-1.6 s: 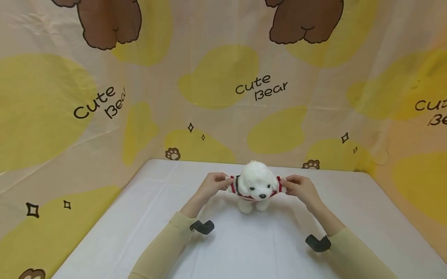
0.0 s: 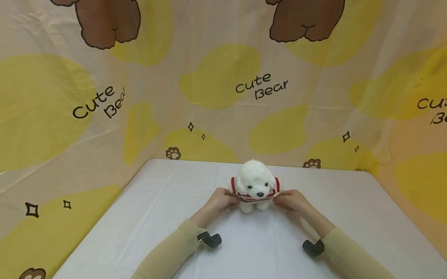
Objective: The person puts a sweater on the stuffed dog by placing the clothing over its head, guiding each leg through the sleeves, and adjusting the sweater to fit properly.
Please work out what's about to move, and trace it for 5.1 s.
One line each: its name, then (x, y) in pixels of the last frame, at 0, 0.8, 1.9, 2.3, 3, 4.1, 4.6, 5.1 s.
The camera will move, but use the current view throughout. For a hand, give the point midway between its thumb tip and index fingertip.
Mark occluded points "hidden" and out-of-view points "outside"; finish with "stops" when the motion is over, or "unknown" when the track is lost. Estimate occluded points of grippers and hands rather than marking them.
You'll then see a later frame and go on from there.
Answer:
white stuffed dog: (255, 184) (255, 184) (264, 186) (265, 185) (253, 187) (258, 200) (260, 200) (267, 203)
red and white striped sweater: (255, 198) (255, 199) (266, 199) (267, 197) (254, 194) (256, 196) (256, 194) (259, 191)
left hand: (238, 201) (228, 172) (247, 174) (247, 173) (235, 166) (234, 182) (234, 177) (257, 197)
right hand: (271, 200) (278, 176) (272, 179) (271, 176) (256, 181) (264, 191) (265, 189) (266, 187)

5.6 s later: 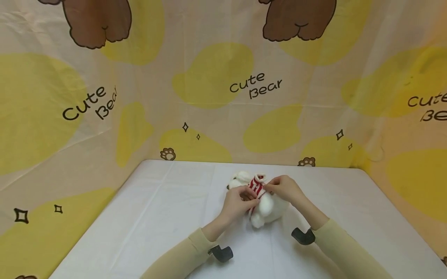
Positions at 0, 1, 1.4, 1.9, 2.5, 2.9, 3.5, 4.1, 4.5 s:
red and white striped sweater: (256, 188) (263, 190) (264, 195) (262, 190) (259, 198) (258, 200) (260, 196) (262, 190) (263, 192)
left hand: (255, 200) (259, 205) (261, 216) (261, 208) (249, 189) (244, 193) (246, 194) (256, 201) (259, 208)
right hand: (264, 190) (269, 186) (270, 188) (269, 198) (267, 209) (270, 217) (272, 204) (270, 192) (270, 193)

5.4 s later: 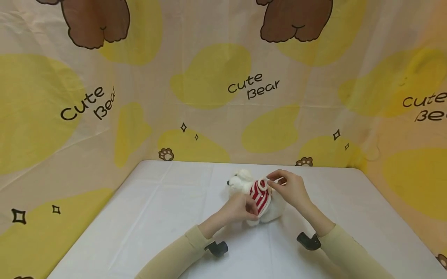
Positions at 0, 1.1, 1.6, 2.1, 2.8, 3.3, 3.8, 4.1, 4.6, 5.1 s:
left hand: (255, 217) (254, 200) (254, 202) (253, 201) (256, 200) (258, 207) (251, 217) (245, 215) (252, 207) (255, 203)
right hand: (265, 182) (263, 192) (263, 195) (264, 195) (262, 196) (262, 192) (263, 193) (264, 194) stops

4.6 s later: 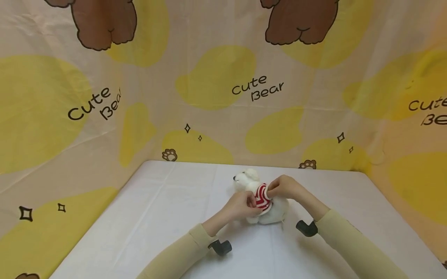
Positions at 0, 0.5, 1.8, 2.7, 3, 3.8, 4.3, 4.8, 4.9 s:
red and white striped sweater: (263, 198) (263, 200) (265, 198) (261, 199) (259, 198) (260, 198) (257, 199) (253, 199) (253, 199)
left hand: (254, 209) (258, 205) (265, 204) (251, 213) (250, 210) (255, 202) (247, 203) (250, 186) (251, 187)

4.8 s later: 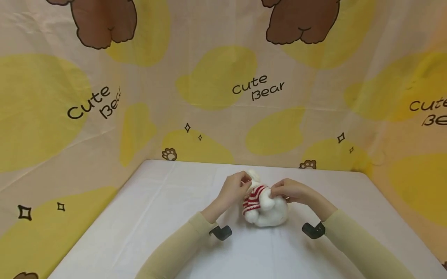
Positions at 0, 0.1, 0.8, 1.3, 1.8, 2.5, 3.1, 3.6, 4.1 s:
white stuffed dog: (264, 202) (263, 202) (265, 204) (262, 202) (264, 201) (263, 194) (267, 202) (266, 206) (256, 208)
red and white striped sweater: (254, 199) (253, 199) (253, 199) (252, 199) (254, 195) (266, 185) (271, 192) (269, 193) (253, 194)
left hand: (250, 186) (251, 187) (244, 186) (244, 200) (247, 200) (250, 180) (269, 198) (271, 200) (236, 181)
right hand: (268, 198) (267, 198) (268, 198) (259, 185) (261, 188) (272, 194) (273, 204) (273, 193) (267, 193)

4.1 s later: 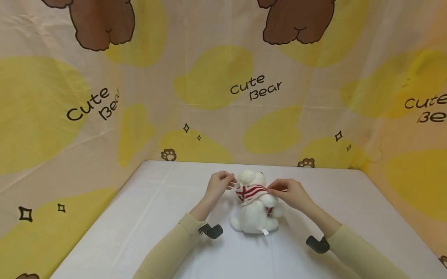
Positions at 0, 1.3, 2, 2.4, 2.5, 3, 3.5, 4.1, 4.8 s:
red and white striped sweater: (252, 193) (261, 194) (258, 194) (258, 194) (258, 194) (262, 194) (262, 194) (264, 193) (265, 193)
left hand: (235, 180) (241, 187) (245, 194) (248, 193) (248, 194) (249, 195) (254, 191) (258, 193) (259, 196)
right hand: (265, 192) (278, 205) (269, 198) (264, 195) (266, 196) (272, 194) (267, 197) (268, 195) (264, 192)

